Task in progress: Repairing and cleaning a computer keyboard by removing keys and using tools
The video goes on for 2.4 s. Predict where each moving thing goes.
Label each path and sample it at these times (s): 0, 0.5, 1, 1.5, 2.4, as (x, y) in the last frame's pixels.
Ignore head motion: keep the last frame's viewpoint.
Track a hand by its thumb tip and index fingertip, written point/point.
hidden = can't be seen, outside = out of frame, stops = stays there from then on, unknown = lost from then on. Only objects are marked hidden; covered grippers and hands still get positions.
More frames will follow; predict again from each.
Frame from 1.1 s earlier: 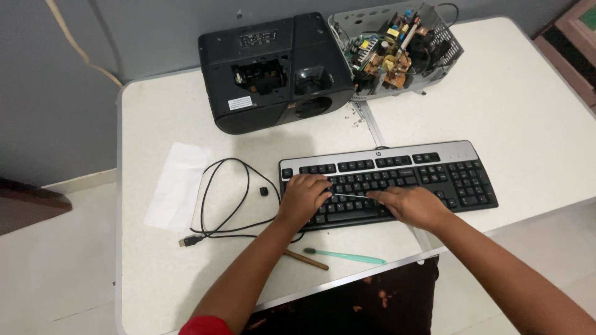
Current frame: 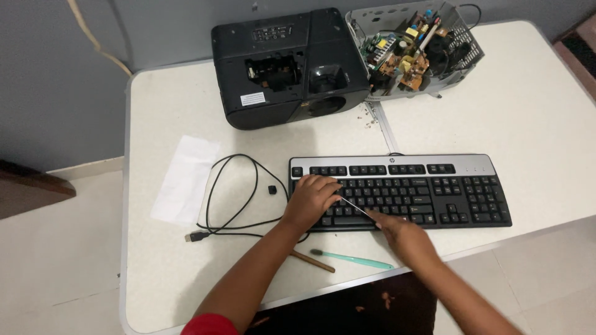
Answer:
left hand: (340, 196)/(340, 185) (298, 183)/(295, 171) (274, 197)/(273, 190) (278, 199)/(273, 184) (352, 214)/(352, 201)
right hand: (378, 227)/(366, 214) (374, 240)/(365, 216) (372, 239)/(365, 215) (378, 242)/(369, 215) (420, 211)/(386, 196)

